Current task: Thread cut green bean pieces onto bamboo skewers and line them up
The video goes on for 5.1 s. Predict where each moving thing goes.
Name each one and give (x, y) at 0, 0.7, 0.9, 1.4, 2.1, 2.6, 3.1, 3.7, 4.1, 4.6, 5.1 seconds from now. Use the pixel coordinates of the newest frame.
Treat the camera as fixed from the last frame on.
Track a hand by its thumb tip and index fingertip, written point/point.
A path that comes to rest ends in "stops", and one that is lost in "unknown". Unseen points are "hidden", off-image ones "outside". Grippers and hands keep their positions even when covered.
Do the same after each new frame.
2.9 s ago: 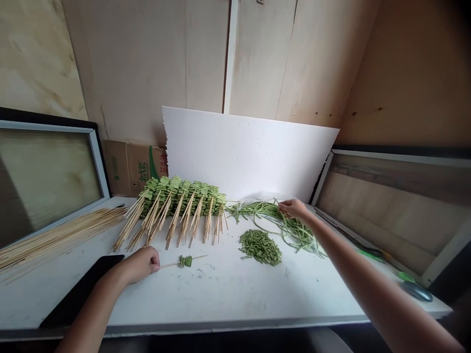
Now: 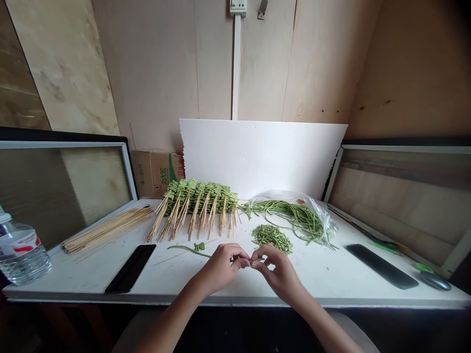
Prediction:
left hand: (249, 260)/(252, 266) (248, 261)/(253, 267) (244, 262)/(251, 270) (242, 249)/(250, 246) (247, 254)/(248, 256) (248, 258)/(251, 257) (242, 257)/(247, 263) (245, 258)/(254, 256) (248, 258)/(252, 252) (247, 261)/(251, 267) (248, 263)/(253, 273)

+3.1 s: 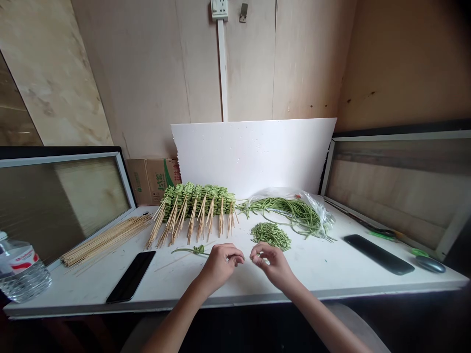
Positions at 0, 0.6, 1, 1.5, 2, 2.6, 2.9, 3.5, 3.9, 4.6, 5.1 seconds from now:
long green bean: (206, 255) (206, 261) (207, 259) (205, 257) (208, 254) (200, 274) (194, 278) (195, 277) (195, 278) (205, 267) (204, 265)
left hand: (239, 256)/(245, 262) (242, 256)/(252, 254) (245, 257)/(249, 250) (244, 259)/(248, 266) (245, 262)/(251, 271) (245, 260)/(251, 267) (242, 251)/(247, 254) (243, 254)/(246, 242) (242, 253)/(246, 255) (247, 259)/(252, 267) (246, 251)/(248, 257)
right hand: (252, 253)/(251, 257) (257, 253)/(256, 255) (248, 256)/(248, 258) (248, 259)/(248, 262) (249, 262)/(251, 267) (250, 257)/(250, 262) (256, 249)/(258, 253) (258, 246)/(254, 247) (254, 251)/(252, 253) (249, 258)/(250, 261) (257, 248)/(258, 250)

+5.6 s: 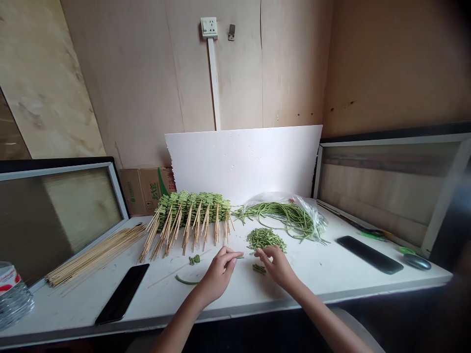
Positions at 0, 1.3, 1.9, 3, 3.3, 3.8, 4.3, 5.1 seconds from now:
long green bean: (197, 283) (203, 277) (203, 277) (198, 282) (197, 277) (236, 268) (203, 262) (239, 261)
left hand: (237, 258)/(245, 252) (244, 267)/(246, 278) (241, 262)/(244, 273) (243, 266)/(244, 254) (240, 263)/(243, 264) (241, 270)/(246, 279) (236, 259)/(238, 263) (241, 264)/(242, 262)
right hand: (256, 248)/(255, 258) (245, 265)/(247, 270) (244, 261)/(246, 266) (245, 265)/(244, 264) (244, 266)/(244, 264) (243, 268)/(245, 272) (254, 257)/(255, 260) (247, 260)/(248, 259)

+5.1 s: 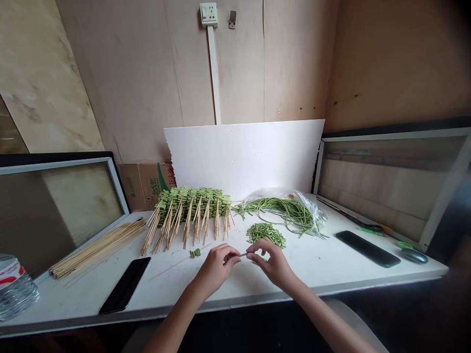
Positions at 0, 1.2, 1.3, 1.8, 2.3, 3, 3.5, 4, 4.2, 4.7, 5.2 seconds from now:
long green bean: (240, 255) (241, 262) (241, 262) (240, 261) (229, 255) (237, 255) (238, 263) (230, 258) (226, 255) (229, 255) (239, 253)
left hand: (241, 258)/(243, 256) (246, 262)/(247, 271) (245, 261)/(247, 271) (250, 260)/(252, 266) (237, 251)/(244, 247) (239, 256)/(243, 255) (243, 256)/(245, 271) (243, 252)/(244, 262) (238, 248)/(240, 257) (240, 254)/(244, 254) (243, 255)/(244, 251)
right hand: (248, 254)/(248, 254) (253, 257)/(247, 265) (255, 257)/(248, 266) (253, 247)/(251, 246) (255, 249)/(258, 257) (247, 256)/(244, 254) (251, 259)/(247, 264) (248, 254)/(247, 258) (253, 249)/(254, 252) (255, 250)/(258, 255) (249, 251)/(249, 255)

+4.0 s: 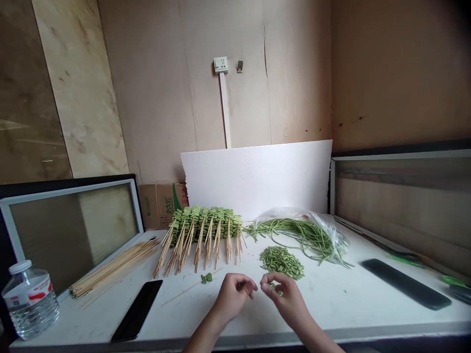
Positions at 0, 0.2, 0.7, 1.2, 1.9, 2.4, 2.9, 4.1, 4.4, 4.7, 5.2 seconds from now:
long green bean: (243, 285) (239, 282) (241, 283) (252, 281) (256, 292) (241, 281) (251, 284) (243, 285) (248, 285) (253, 284) (255, 286)
left hand: (256, 279)/(258, 291) (251, 274)/(253, 285) (253, 282)/(257, 282) (256, 283)/(257, 279) (250, 295)/(261, 308) (245, 275)/(254, 283) (252, 287)/(255, 271) (251, 279)/(256, 287) (248, 281)/(256, 273) (251, 286)/(255, 267) (255, 284)/(261, 289)
right hand: (262, 282)/(261, 287) (267, 276)/(268, 281) (269, 278)/(273, 284) (262, 279)/(262, 283) (259, 289)/(261, 298) (267, 275)/(269, 278) (263, 280)/(259, 275) (265, 279)/(266, 280) (268, 280)/(271, 285) (262, 283)/(259, 278) (261, 284)/(259, 288)

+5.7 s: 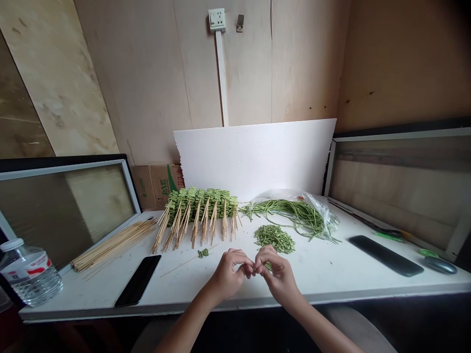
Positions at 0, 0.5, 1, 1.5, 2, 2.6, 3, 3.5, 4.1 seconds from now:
long green bean: (251, 268) (238, 256) (235, 266) stops
bamboo skewer with a few bean pieces: (197, 257) (197, 257) (197, 257) (193, 255) (236, 229) hidden hidden hidden hidden
short green bean piece: hidden (260, 246) (262, 243) (260, 250) (276, 233) (275, 231) (273, 233) stops
left hand: (248, 266)/(255, 279) (244, 252)/(248, 258) (218, 252)/(221, 246) (187, 262)/(188, 262) (211, 234)/(215, 238) (222, 240)/(225, 246) (224, 241)/(227, 248) (226, 244)/(230, 249) (226, 244)/(229, 251)
right hand: (256, 263)/(256, 270) (262, 248)/(260, 251) (262, 244)/(259, 243) (263, 251)/(258, 252) (280, 234)/(277, 230) (279, 233)/(276, 226) (278, 232)/(274, 231) stops

